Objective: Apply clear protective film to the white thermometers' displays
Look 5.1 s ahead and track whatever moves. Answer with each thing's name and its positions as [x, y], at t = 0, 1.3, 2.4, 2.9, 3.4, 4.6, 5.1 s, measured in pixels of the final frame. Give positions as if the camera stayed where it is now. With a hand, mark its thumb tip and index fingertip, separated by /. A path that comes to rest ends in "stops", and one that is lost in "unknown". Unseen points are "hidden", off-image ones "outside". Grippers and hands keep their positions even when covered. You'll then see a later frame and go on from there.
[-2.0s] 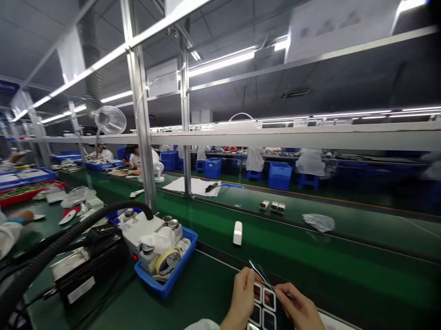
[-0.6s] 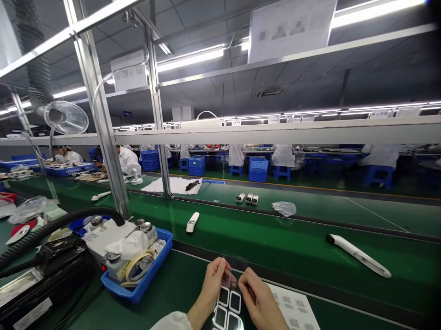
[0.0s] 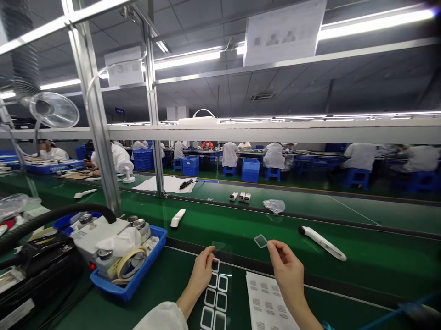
white thermometer: [322, 244] [219, 318] [230, 325] outside outside outside outside
clear strip of white-bordered display films: [216, 298] [210, 320] stops
white sheet of printed stickers: [268, 303] [268, 303] [268, 303] [268, 303] outside outside [273, 326]
clear white-bordered display film: [260, 241] hidden [236, 299] [234, 298] [236, 301] [253, 319] [253, 320]
left hand: [214, 252]/[216, 247] [215, 275]/[229, 290] [222, 291]/[244, 317] [226, 296]/[236, 308] [229, 301]/[236, 307] [246, 316]/[248, 319] [244, 315]/[244, 319]
right hand: [269, 245]/[267, 245] [244, 321]/[239, 323] [245, 291]/[242, 300] [304, 320]/[297, 295] outside/[299, 314] outside unknown

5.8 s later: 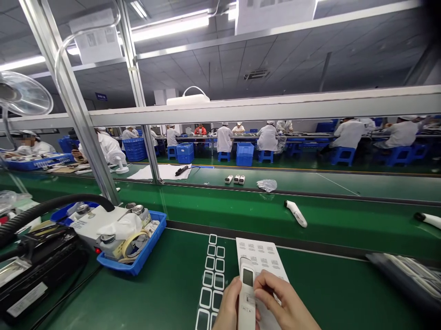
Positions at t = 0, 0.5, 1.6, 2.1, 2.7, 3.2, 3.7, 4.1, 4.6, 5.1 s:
white thermometer: [247, 299] [251, 299] [253, 300] [251, 306] [258, 228] [278, 208] [261, 207] stops
white thermometer: [296, 214] [296, 214] [296, 214] [296, 214] [296, 214] [239, 198] [204, 206] [201, 212] [200, 218] [203, 231]
clear strip of white-bordered display films: [212, 281] [212, 281] [212, 281] [212, 281] [212, 281] [212, 281] [212, 281] [215, 259] [214, 271] [207, 277]
clear white-bordered display film: [247, 277] [252, 283] [252, 285] [255, 296] [271, 237] [284, 217] hidden hidden hidden hidden
clear white-bordered display film: hidden hidden hidden hidden hidden hidden [212, 240] [216, 240] [216, 243] [236, 247]
left hand: [236, 271]/[251, 284] [257, 309]/[259, 290] [254, 289]/[247, 283] unknown
right hand: [254, 284]/[259, 301] [255, 276]/[258, 293] [258, 272]/[256, 282] [254, 275]/[245, 278] [272, 242]/[270, 237] [282, 215]/[286, 211] [225, 225]/[222, 220] [225, 229]/[224, 235] [221, 239]/[221, 247] [243, 241]/[246, 253]

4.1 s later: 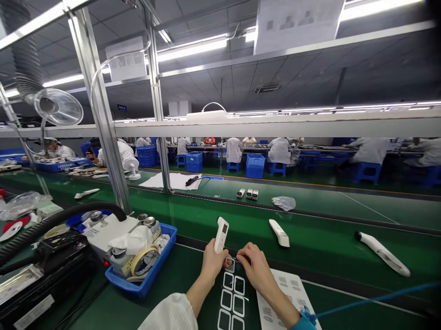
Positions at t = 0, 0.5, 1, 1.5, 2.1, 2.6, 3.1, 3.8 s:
white thermometer: [220, 237] [220, 245] [229, 266] [258, 311] [256, 316] [256, 323] [255, 327] [255, 322]
clear strip of white-bordered display films: [233, 293] [232, 309] [229, 314] stops
clear white-bordered display film: [229, 264] [230, 269] [256, 279] [257, 286] [253, 293] [253, 301] stops
left hand: [229, 251]/[224, 247] [228, 257]/[224, 253] [237, 270]/[234, 266] [253, 291]/[255, 299] [247, 292]/[246, 293] [248, 299]/[253, 310] [248, 298]/[249, 307] [249, 304]/[249, 306]
right hand: [241, 253]/[239, 260] [236, 265]/[236, 275] [266, 274]/[270, 290] [267, 276]/[269, 292] [263, 286]/[261, 297] [275, 300]/[271, 310] [273, 303]/[273, 312] [274, 291]/[278, 304]

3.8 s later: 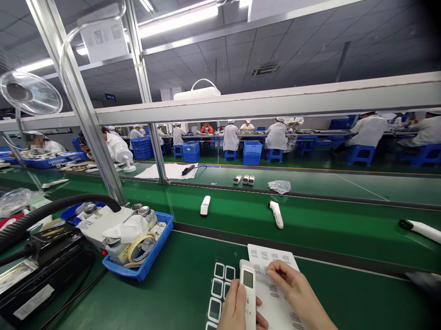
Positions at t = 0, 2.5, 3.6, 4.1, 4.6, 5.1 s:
white thermometer: [248, 297] [262, 303] [264, 211] stops
white thermometer: [276, 214] [276, 214] [210, 218] [211, 236] stops
clear strip of white-bordered display films: [220, 291] [220, 291] [226, 277] [228, 280] [227, 281] [228, 285]
clear white-bordered display film: [248, 279] [265, 293] hidden hidden hidden hidden
clear white-bordered display film: hidden [231, 273] [231, 273] [233, 260] [234, 262] [239, 253]
right hand: [268, 268]/[271, 279] [270, 299]/[264, 288] [238, 257]/[229, 254] [239, 248]/[239, 256] [239, 251]/[240, 261] [247, 244]/[248, 256]

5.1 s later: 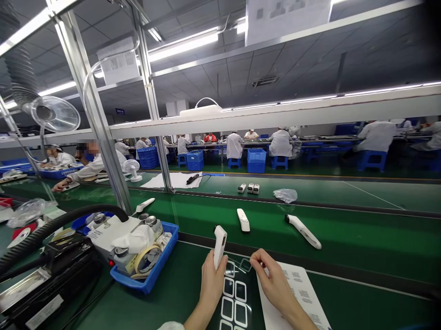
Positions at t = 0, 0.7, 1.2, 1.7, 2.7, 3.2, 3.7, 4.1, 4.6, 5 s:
white thermometer: [219, 248] [242, 290] [241, 291] [245, 296] [260, 310] stops
clear strip of white-bordered display films: [234, 296] [228, 284] stops
clear white-bordered display film: [245, 265] [246, 269] [244, 272] [248, 274] [260, 291] [260, 292] [260, 292] [258, 287] [259, 292] [259, 294]
left hand: [225, 253]/[223, 258] [234, 267]/[255, 293] [235, 269]/[252, 290] [241, 273]/[258, 298] [250, 288]/[259, 299] [253, 287]/[261, 301] [253, 285]/[261, 302] [247, 285]/[263, 303] [266, 304]/[257, 295] [260, 299]/[251, 293]
right hand: [253, 255]/[255, 269] [251, 255]/[256, 270] [249, 259]/[250, 273] [274, 272]/[267, 275] [289, 297]/[291, 310] [287, 296]/[291, 311] [285, 297]/[288, 309] [266, 292]/[270, 312] [264, 281]/[266, 299] [264, 281]/[265, 298]

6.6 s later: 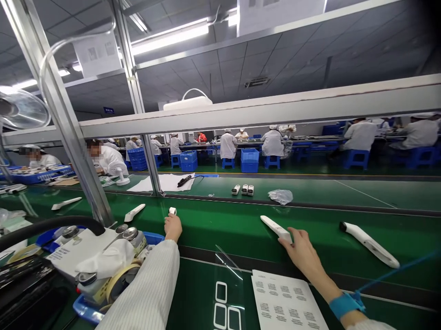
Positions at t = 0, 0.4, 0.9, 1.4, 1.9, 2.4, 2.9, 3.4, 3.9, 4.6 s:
white thermometer: [276, 228] [219, 246] stops
white thermometer: [172, 214] [191, 227] [205, 270] [194, 273] outside outside outside outside outside outside
clear strip of white-bordered display films: [227, 302] [227, 303] [228, 311] [224, 329] outside stops
clear white-bordered display film: [221, 291] [221, 290] [222, 293] [229, 290] [238, 287] [239, 293] [244, 298] [255, 317] stops
left hand: [182, 217]/[175, 214] [196, 235]/[193, 235] [222, 280]/[214, 270] [213, 263]/[208, 271] [222, 290]/[240, 309] [228, 297]/[242, 311] [235, 303]/[248, 324] [255, 322]/[251, 326] [250, 322]/[248, 327] [247, 315]/[259, 329]
right hand: [280, 238]/[283, 234] [238, 280]/[235, 287] [233, 285]/[230, 294] [230, 285]/[230, 297] [249, 285]/[252, 302] [247, 287]/[250, 308] [274, 309]/[266, 317] outside unknown

